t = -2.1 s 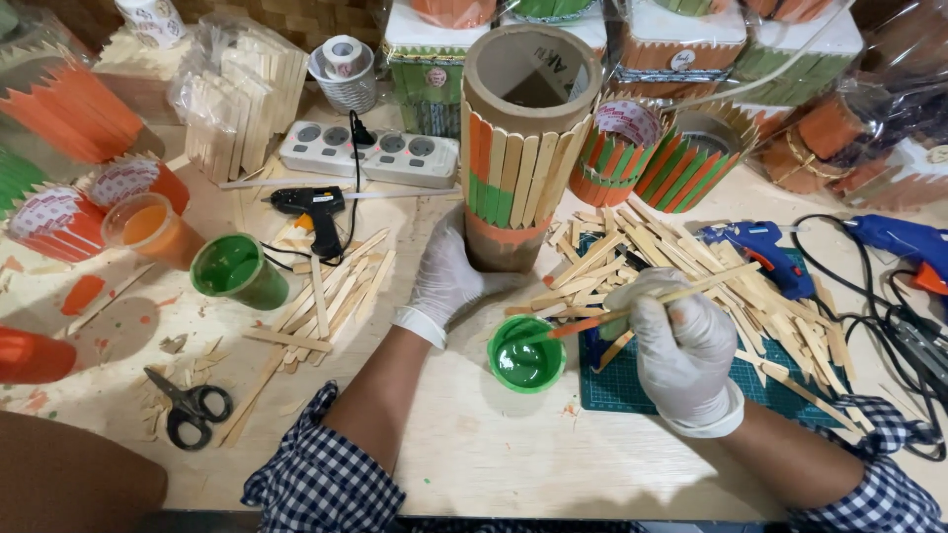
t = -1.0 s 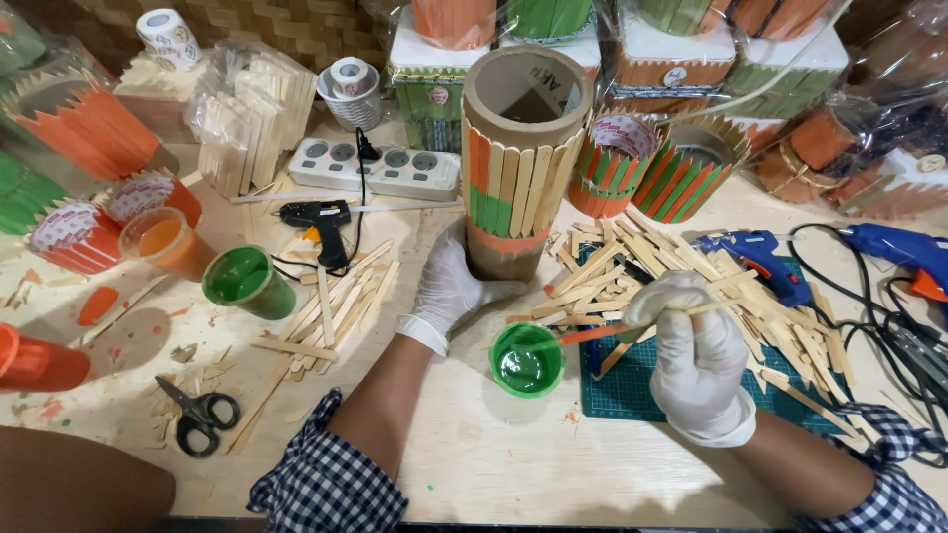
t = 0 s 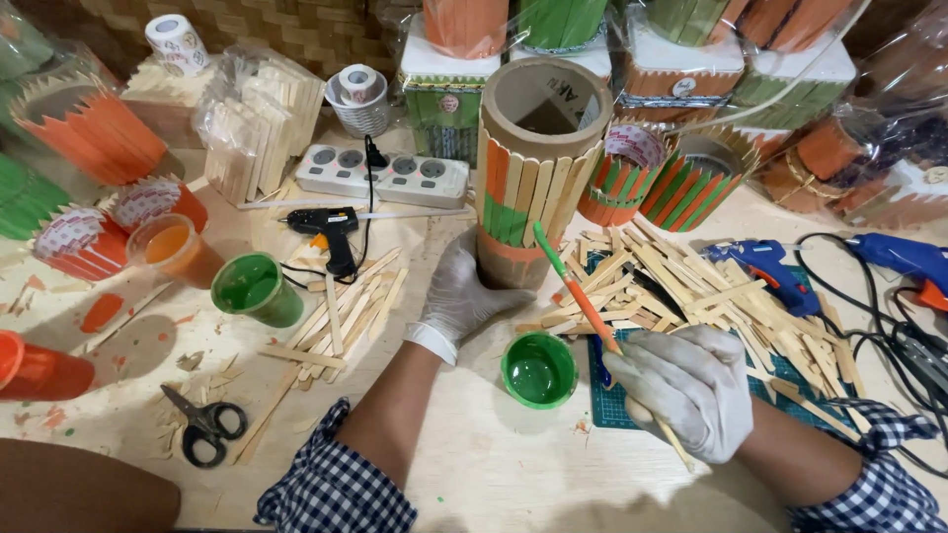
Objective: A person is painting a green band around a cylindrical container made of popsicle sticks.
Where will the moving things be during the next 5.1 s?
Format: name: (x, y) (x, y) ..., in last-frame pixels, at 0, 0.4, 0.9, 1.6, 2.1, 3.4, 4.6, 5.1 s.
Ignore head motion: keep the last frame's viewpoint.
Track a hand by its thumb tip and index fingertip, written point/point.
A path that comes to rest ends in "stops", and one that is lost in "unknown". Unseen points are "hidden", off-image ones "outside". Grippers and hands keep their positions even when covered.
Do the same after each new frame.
right hand: (627, 403)/(615, 360) (618, 392)/(604, 348) (628, 399)/(615, 356) (621, 401)/(612, 360) (609, 391)/(603, 351) (621, 391)/(612, 353) (614, 382)/(597, 345) (611, 390)/(595, 350)

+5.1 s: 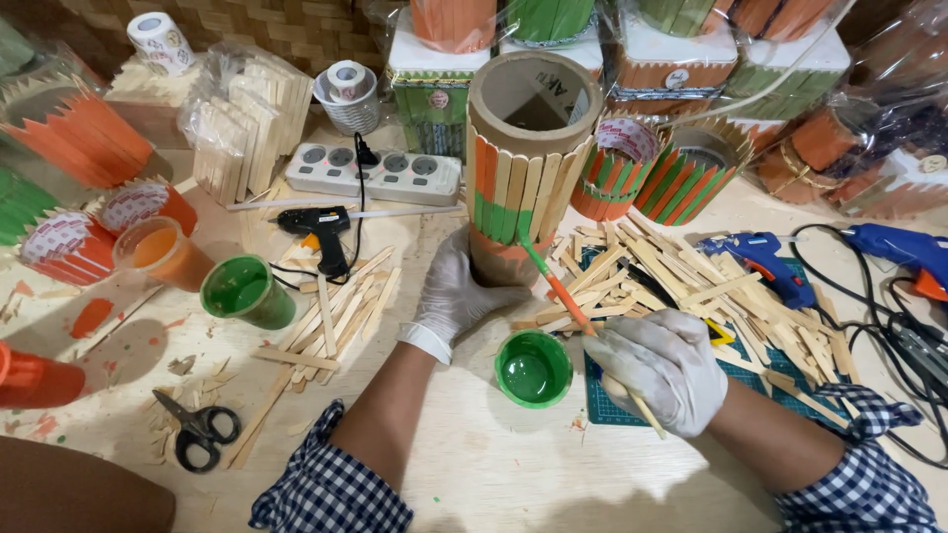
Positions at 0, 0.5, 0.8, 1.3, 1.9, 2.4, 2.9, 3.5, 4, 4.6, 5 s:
paintbrush with orange and green stained handle: (585, 323) (596, 336) (589, 329) (591, 332) (600, 336) (616, 334) (616, 330) (601, 320) stops
left hand: (536, 295)/(510, 226) (540, 294)/(519, 228) (488, 226)/(514, 206) (488, 226)/(516, 203) (524, 278)/(510, 214) (536, 290)/(508, 226) (536, 291)/(506, 228) (544, 292)/(513, 221) (540, 291)/(511, 225) (521, 274)/(506, 215) (543, 292)/(513, 226)
right hand: (606, 387)/(590, 348) (623, 399)/(600, 355) (603, 373)/(588, 340) (611, 378)/(592, 344) (623, 387)/(604, 349) (635, 386)/(627, 353) (635, 379)/(629, 352) (625, 392)/(610, 345) (628, 393)/(618, 352) (618, 391)/(611, 347) (625, 394)/(612, 350)

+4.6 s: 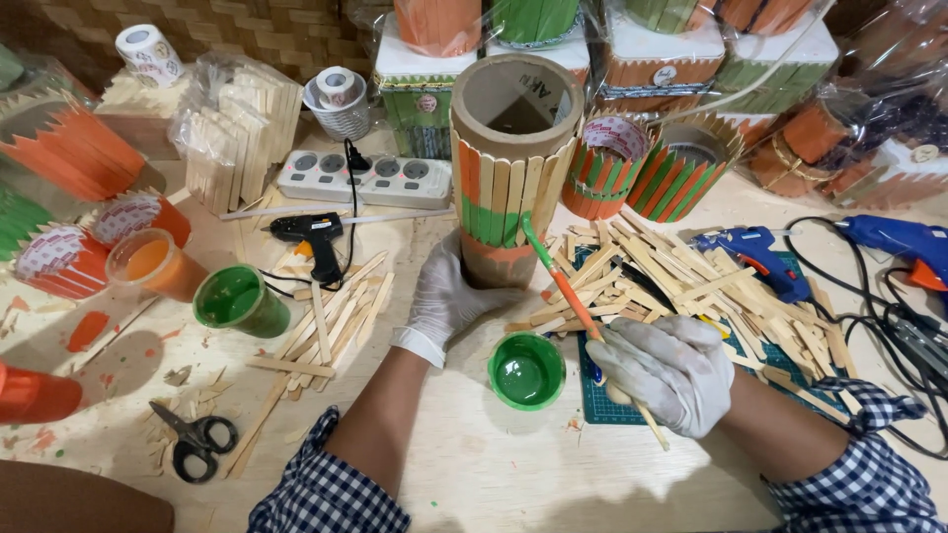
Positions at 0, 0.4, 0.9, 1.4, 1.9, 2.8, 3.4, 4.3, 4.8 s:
paintbrush with orange and green stained handle: (590, 324) (592, 326) (586, 326) (587, 326) (599, 334) (594, 321) (593, 317) (635, 224) (632, 228)
left hand: (511, 276)/(496, 217) (534, 293)/(503, 228) (546, 299)/(510, 230) (540, 297)/(505, 229) (532, 294)/(498, 237) (528, 298)/(489, 232) (533, 300)/(500, 228) (525, 291)/(491, 235) (525, 288)/(496, 229)
right hand: (610, 391)/(601, 348) (617, 394)/(602, 350) (606, 401)/(579, 341) (609, 399)/(585, 343) (623, 396)/(611, 357) (610, 382)/(592, 338) (614, 378)/(589, 335) (675, 203)/(637, 211) (682, 216)/(642, 217)

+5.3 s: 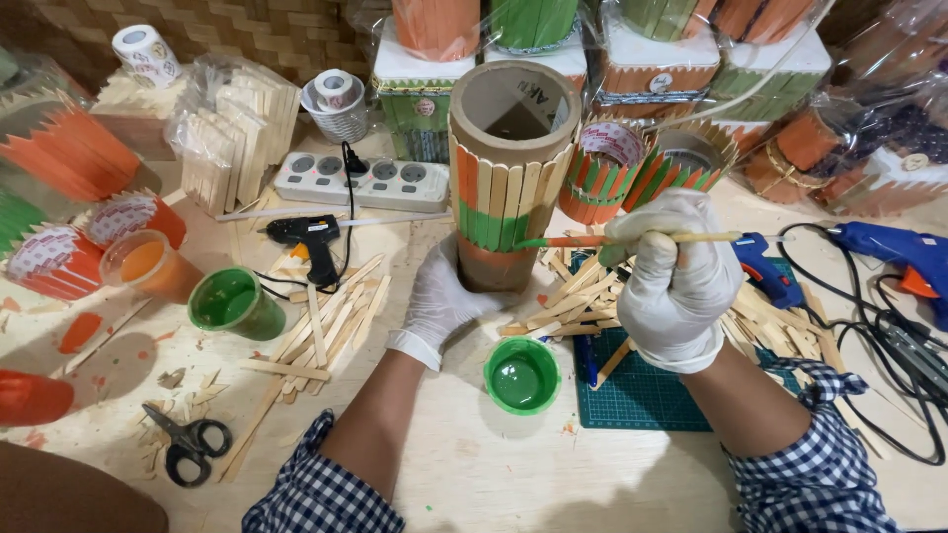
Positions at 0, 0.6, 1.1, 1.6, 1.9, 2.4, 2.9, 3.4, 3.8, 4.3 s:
paintbrush with orange and green stained handle: (625, 238) (626, 251) (624, 255) (624, 266) (635, 279) (632, 269) (698, 309) (644, 308) (639, 322) (639, 349)
left hand: (525, 288)/(496, 236) (532, 290)/(499, 231) (535, 294)/(496, 236) (529, 301)/(491, 236) (528, 300)/(490, 231) (527, 302)/(491, 232) (516, 291)/(493, 231) (495, 278)/(479, 227) (527, 299)/(494, 234) (510, 288)/(483, 234)
right hand: (649, 235)/(615, 228) (654, 253)/(615, 240) (644, 262)/(609, 245) (647, 279)/(611, 254) (678, 326)/(630, 286) (675, 303)/(626, 268) (816, 363)/(743, 314) (699, 287)/(678, 281) (678, 308)/(664, 311) (663, 346)/(639, 340)

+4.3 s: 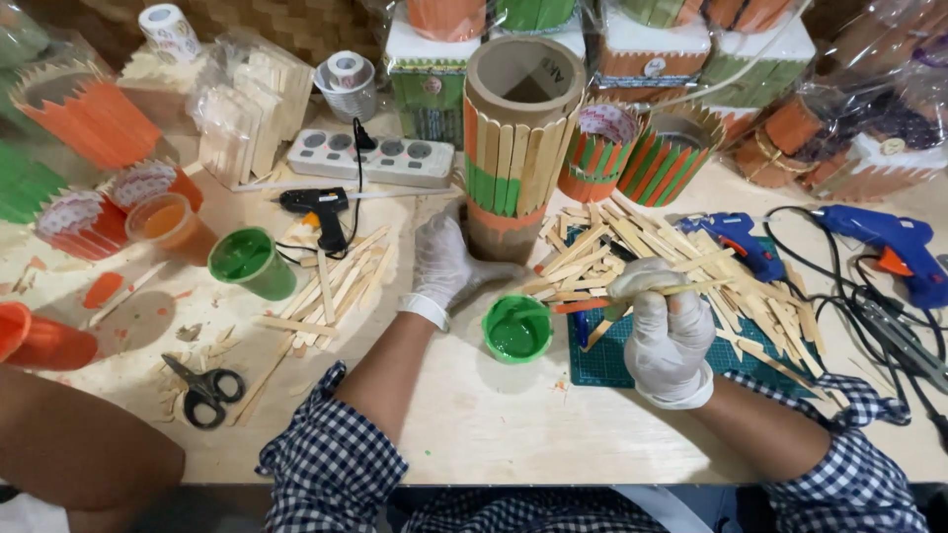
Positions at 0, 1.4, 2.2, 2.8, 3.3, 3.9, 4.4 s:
paintbrush with orange and green stained handle: (622, 298) (603, 267) (663, 194) (638, 196) (624, 206) (631, 211) (638, 219)
left hand: (507, 253)/(483, 202) (524, 263)/(492, 202) (517, 269)/(485, 195) (519, 264)/(488, 202) stops
right hand: (644, 292)/(623, 291) (631, 240)/(608, 259) (712, 185)/(688, 181) (678, 192)/(652, 191) (652, 204)/(626, 207) (670, 208)/(652, 207) (679, 228)/(650, 219)

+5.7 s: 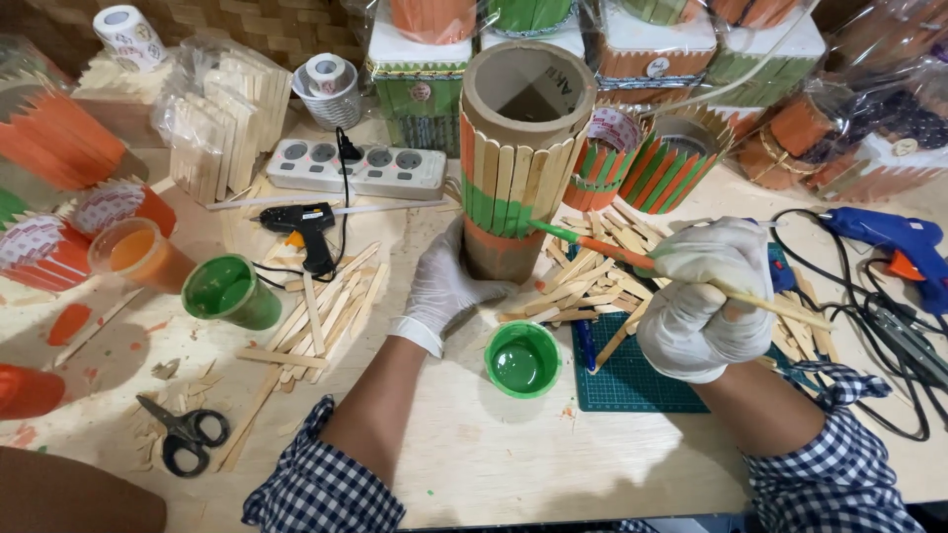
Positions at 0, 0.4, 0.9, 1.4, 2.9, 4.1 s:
paintbrush with orange and green stained handle: (659, 268) (652, 261) (647, 263) (651, 299) (585, 325) (595, 309)
right hand: (701, 290)/(688, 265) (694, 292)/(703, 276) (692, 302)/(665, 272) (676, 338)/(655, 311) (600, 364)/(590, 348) (612, 366)/(596, 325)

